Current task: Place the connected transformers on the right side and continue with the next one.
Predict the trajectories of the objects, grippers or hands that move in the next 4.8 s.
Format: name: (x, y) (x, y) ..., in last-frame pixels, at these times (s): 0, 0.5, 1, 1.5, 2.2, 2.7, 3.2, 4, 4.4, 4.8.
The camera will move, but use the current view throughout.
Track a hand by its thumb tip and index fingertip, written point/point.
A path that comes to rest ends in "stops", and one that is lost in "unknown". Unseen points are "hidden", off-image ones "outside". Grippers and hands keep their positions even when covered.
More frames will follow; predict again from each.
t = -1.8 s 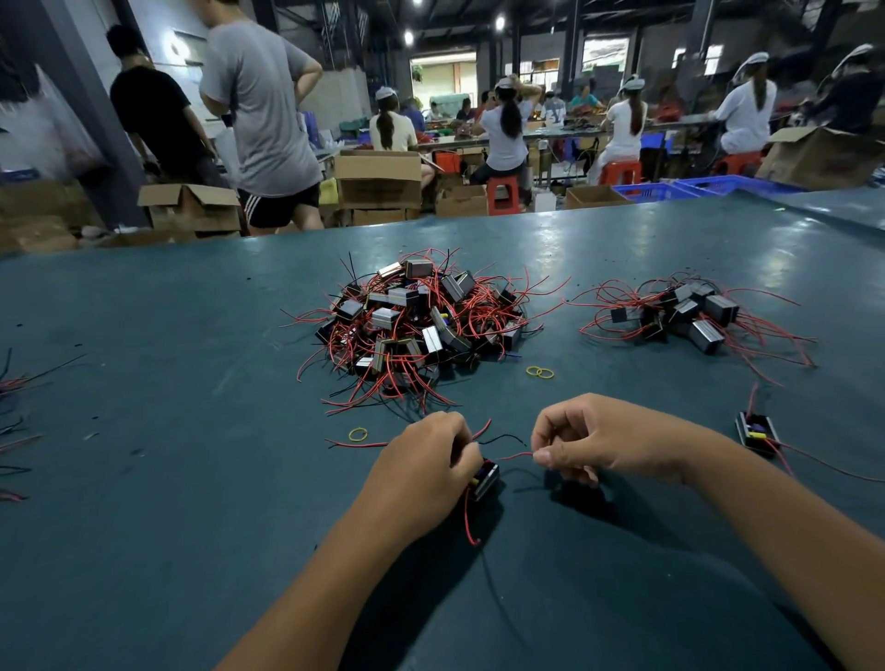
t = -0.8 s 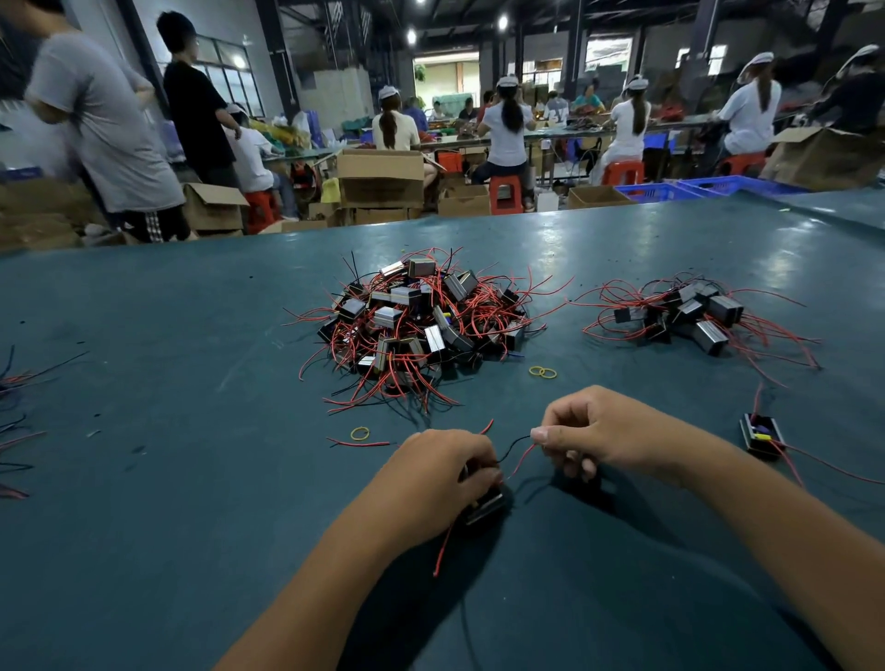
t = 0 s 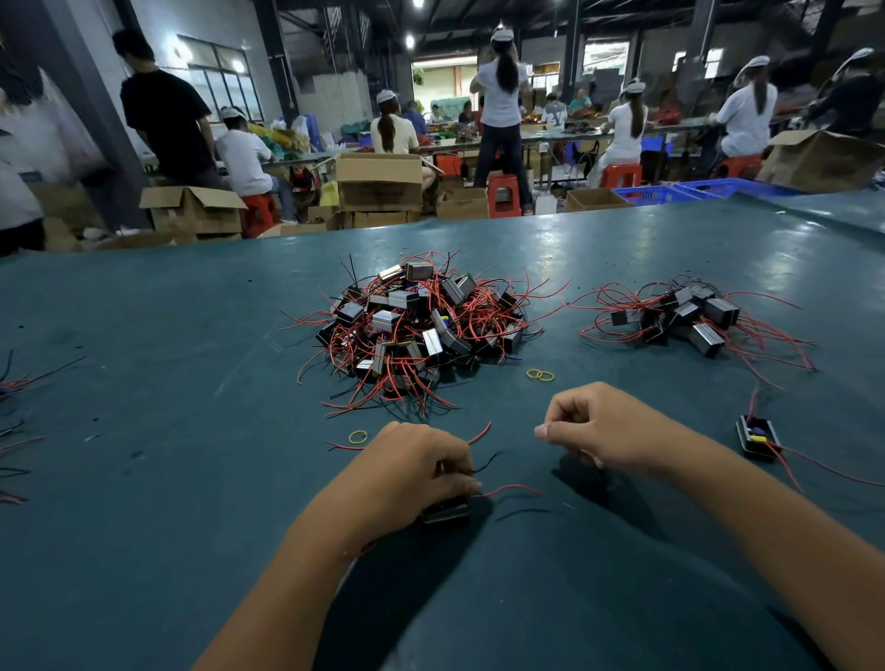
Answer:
small black transformer with red and black leads: (445, 509) (442, 504) (443, 506) (440, 503) (414, 500) stops
small black transformer with red and black leads: hidden hidden (453, 327) (587, 401) (574, 455) (558, 440) (551, 452) (547, 477) stops
left hand: (485, 481)/(466, 479) (477, 455)/(460, 464) (477, 455)/(462, 467) (474, 456)/(453, 468) (451, 470)/(427, 470) (455, 467)/(426, 471) (432, 404)/(422, 433) (506, 436)/(502, 418) (520, 438)/(516, 443) (497, 437)/(507, 409)
right hand: (533, 430)/(556, 442) (455, 325)/(459, 322) (462, 331)/(462, 312) (585, 386)/(575, 337) (592, 407)/(565, 406) (537, 450)/(568, 445) (564, 455)/(565, 432) (522, 452)/(518, 448) (526, 461)/(522, 458) (538, 468)/(535, 468)

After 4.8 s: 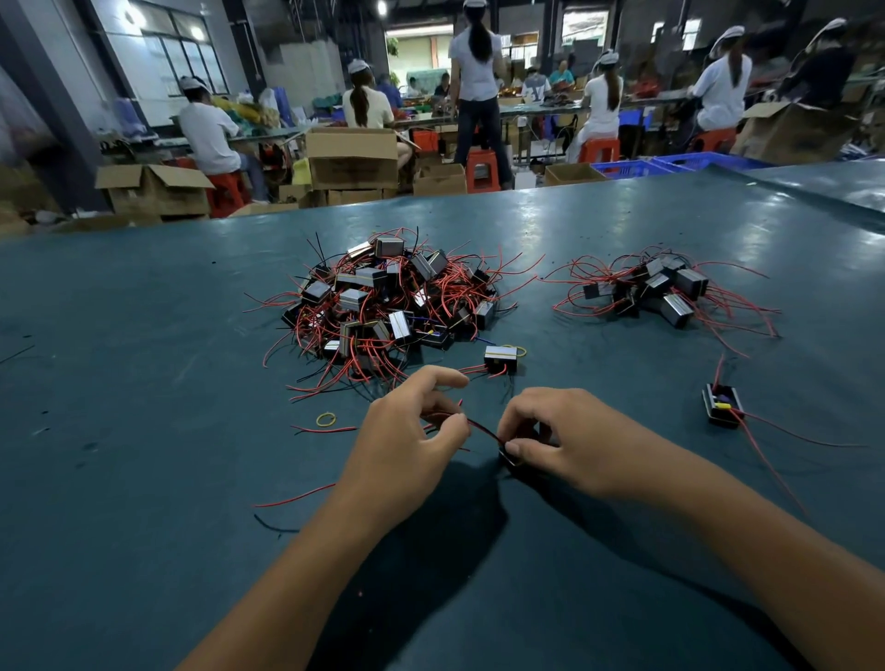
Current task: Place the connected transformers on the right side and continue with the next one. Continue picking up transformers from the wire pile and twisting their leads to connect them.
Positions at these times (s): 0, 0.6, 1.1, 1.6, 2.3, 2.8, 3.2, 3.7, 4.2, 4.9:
small black transformer with red and black leads: (375, 481) (375, 481) (375, 481) (375, 481) (375, 481) (375, 481) (375, 481) hidden hidden (402, 484)
small black transformer with red and black leads: (514, 457) (522, 459) (521, 479) (512, 480) (515, 473) (520, 471) (535, 454) (535, 454) hidden hidden
left hand: (463, 413)/(472, 385) (465, 407)/(465, 415) (452, 391)/(465, 418) (445, 386)/(474, 411) (456, 389)/(454, 394) (451, 392)/(448, 405) (391, 352)/(401, 366) (442, 444)/(442, 436) (455, 438)/(456, 439) (441, 406)/(445, 415)
right hand: (506, 443)/(502, 444) (520, 446)/(522, 442) (493, 456)/(501, 468) (463, 495)/(460, 481) (474, 421)/(487, 434) (479, 419)/(492, 432) (494, 410)/(495, 394) (481, 438)/(468, 406) (487, 421)/(473, 412) (500, 405)/(492, 406)

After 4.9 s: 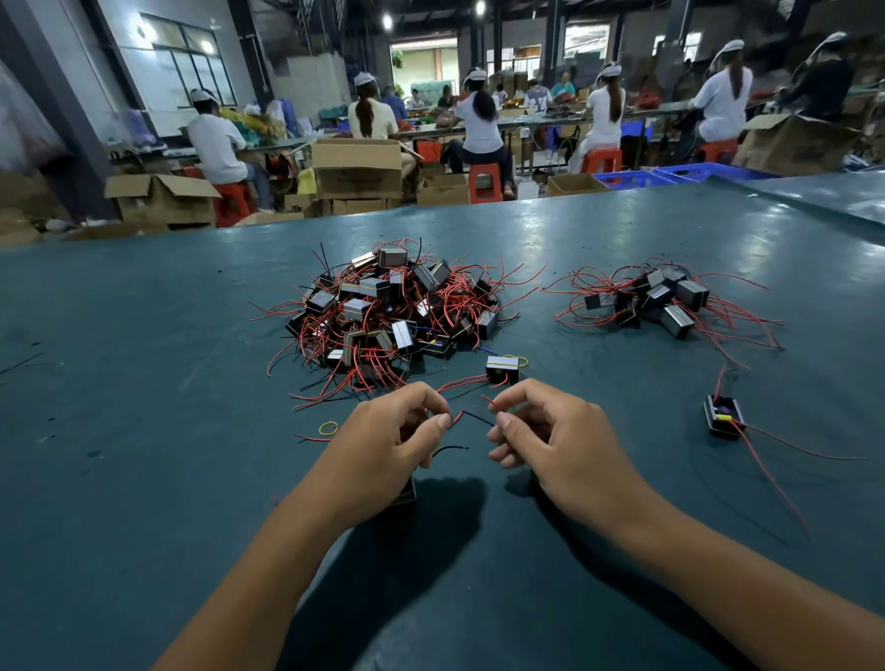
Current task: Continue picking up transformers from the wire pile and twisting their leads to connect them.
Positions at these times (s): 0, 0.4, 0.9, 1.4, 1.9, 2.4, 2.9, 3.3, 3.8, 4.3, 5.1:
small black transformer with red and black leads: (404, 494) (413, 500) (422, 502) (426, 503) (428, 504) (433, 505) (436, 506) (432, 507) stops
left hand: (443, 415)/(447, 425) (452, 413)/(453, 430) (464, 413)/(463, 432) (462, 417)/(465, 430) (468, 418)/(464, 432) (477, 422)/(474, 436) (484, 436)/(477, 438) (475, 418)/(473, 426) (483, 421)/(470, 435) (463, 421)/(463, 453) (471, 432)/(463, 460)
right hand: (501, 415)/(494, 416) (501, 416)/(490, 415) (490, 414)/(482, 417) (487, 418)/(477, 420) (486, 412)/(481, 420) (482, 416)/(483, 423) (479, 418)/(482, 426) (480, 422)/(485, 434) (478, 430)/(484, 441) (475, 439)/(481, 446) (479, 440)/(480, 446)

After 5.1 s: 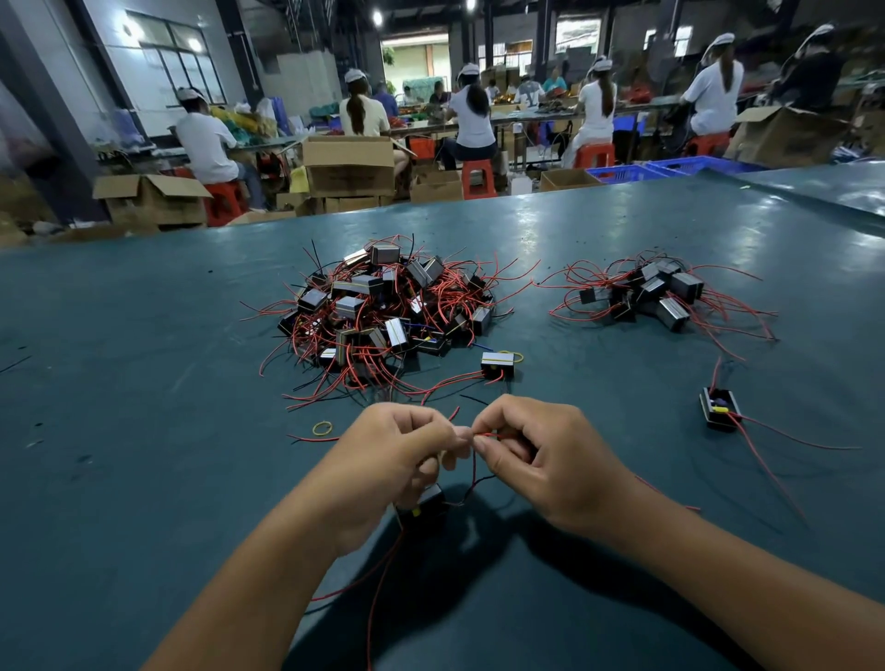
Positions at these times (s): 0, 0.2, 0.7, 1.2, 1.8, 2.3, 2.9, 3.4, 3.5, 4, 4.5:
small black transformer with red and black leads: (422, 508) (422, 514) (421, 505) (421, 512) (421, 503) (424, 502) (430, 498) (435, 496) (434, 490) (421, 484) (431, 482)
left hand: (467, 429)/(459, 458) (466, 425)/(466, 455) (470, 435)/(467, 430) (466, 438)/(463, 458) (475, 432)/(463, 420) (466, 426)/(466, 450) (485, 443)/(469, 458) (459, 461)/(464, 454) (453, 483)/(461, 464) (419, 460)/(464, 434) (445, 422)/(451, 414)
right hand: (475, 437)/(476, 443) (476, 435)/(479, 442) (473, 436)/(480, 444) (475, 443)/(476, 445) (476, 432)/(482, 442) (479, 436)/(484, 442) (483, 420)/(491, 427) (510, 391)/(509, 412) (507, 397)/(508, 415) (500, 420)/(504, 432) (520, 378)/(511, 390)

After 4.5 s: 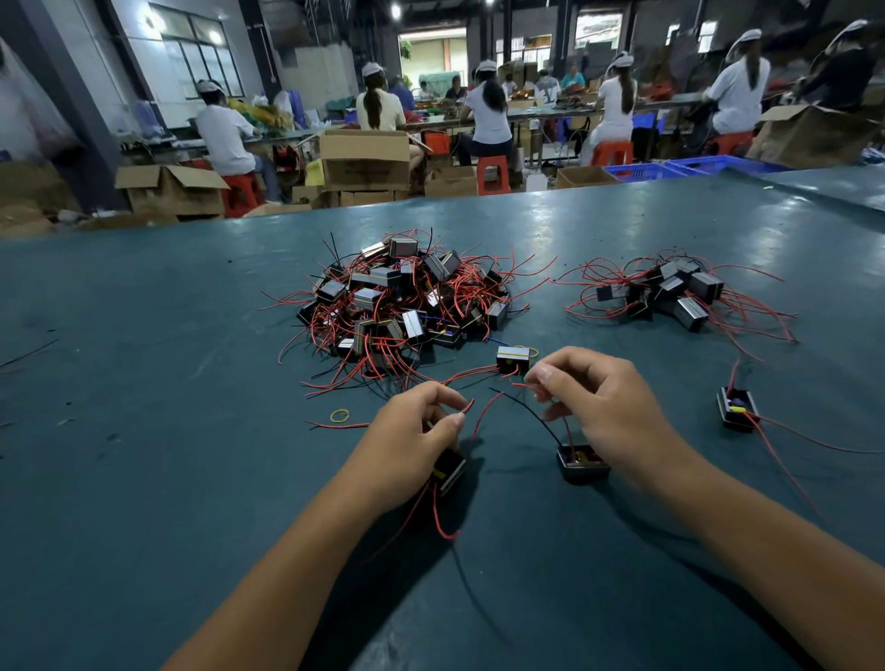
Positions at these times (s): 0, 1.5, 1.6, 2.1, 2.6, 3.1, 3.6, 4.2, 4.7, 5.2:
small black transformer with red and black leads: (447, 470) (457, 488) (460, 488) (460, 485) (466, 479) (485, 499) (485, 498) (485, 500) (481, 502) (476, 494)
small black transformer with red and black leads: (582, 463) (569, 479) (567, 482) (574, 482) (581, 481) (562, 484) (561, 481) (560, 482) (559, 479) hidden
left hand: (462, 412)/(468, 405) (468, 382)/(460, 413) (487, 388)/(476, 410) (483, 397)/(482, 419) (467, 396)/(490, 414) (494, 403)/(516, 432) (500, 394)/(518, 426) (494, 401)/(509, 425) (508, 405)/(520, 428) (496, 391)/(501, 397)
right hand: (538, 371)/(529, 382) (510, 394)/(512, 410) (503, 400)/(507, 416) (506, 407)/(511, 422) (519, 400)/(520, 416) (508, 391)/(506, 401) (507, 390)/(511, 404) (504, 390)/(507, 400) (507, 394)/(511, 405) (503, 402)/(508, 413)

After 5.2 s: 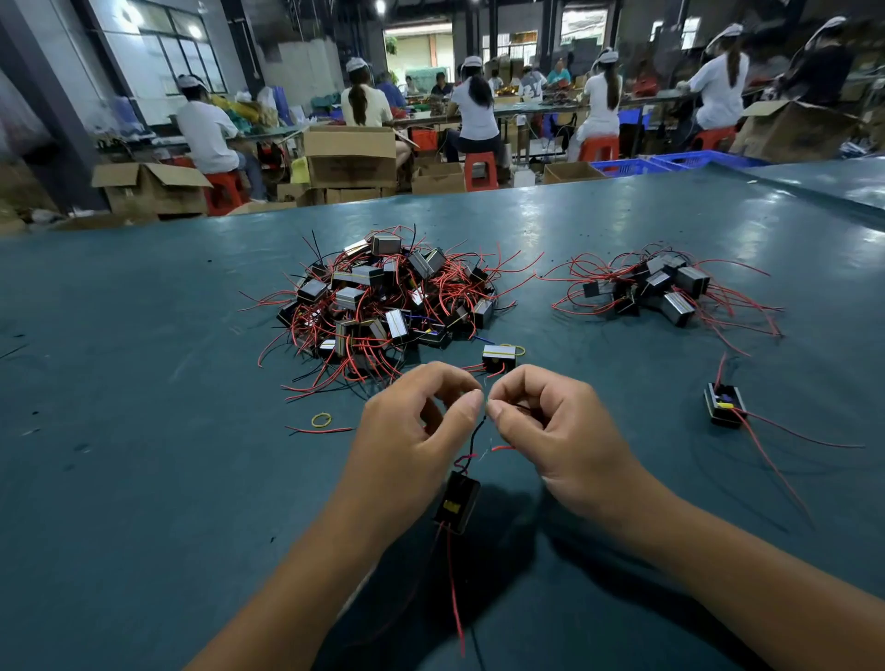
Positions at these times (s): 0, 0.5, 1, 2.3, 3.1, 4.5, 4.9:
small black transformer with red and black leads: (458, 502) (456, 499) (456, 501) (462, 496) (462, 495) (453, 496) (450, 480)
left hand: (478, 393)/(483, 399) (466, 417)/(466, 447) (476, 415)/(470, 415) (487, 417)/(484, 405) (476, 411)/(469, 449) (467, 410)/(462, 417) (487, 498)/(444, 459)
right hand: (485, 405)/(491, 415) (479, 431)/(488, 436) (484, 429)/(491, 437) (494, 420)/(501, 428) (486, 425)/(491, 432) (492, 400)/(503, 410) (508, 451)/(539, 417)

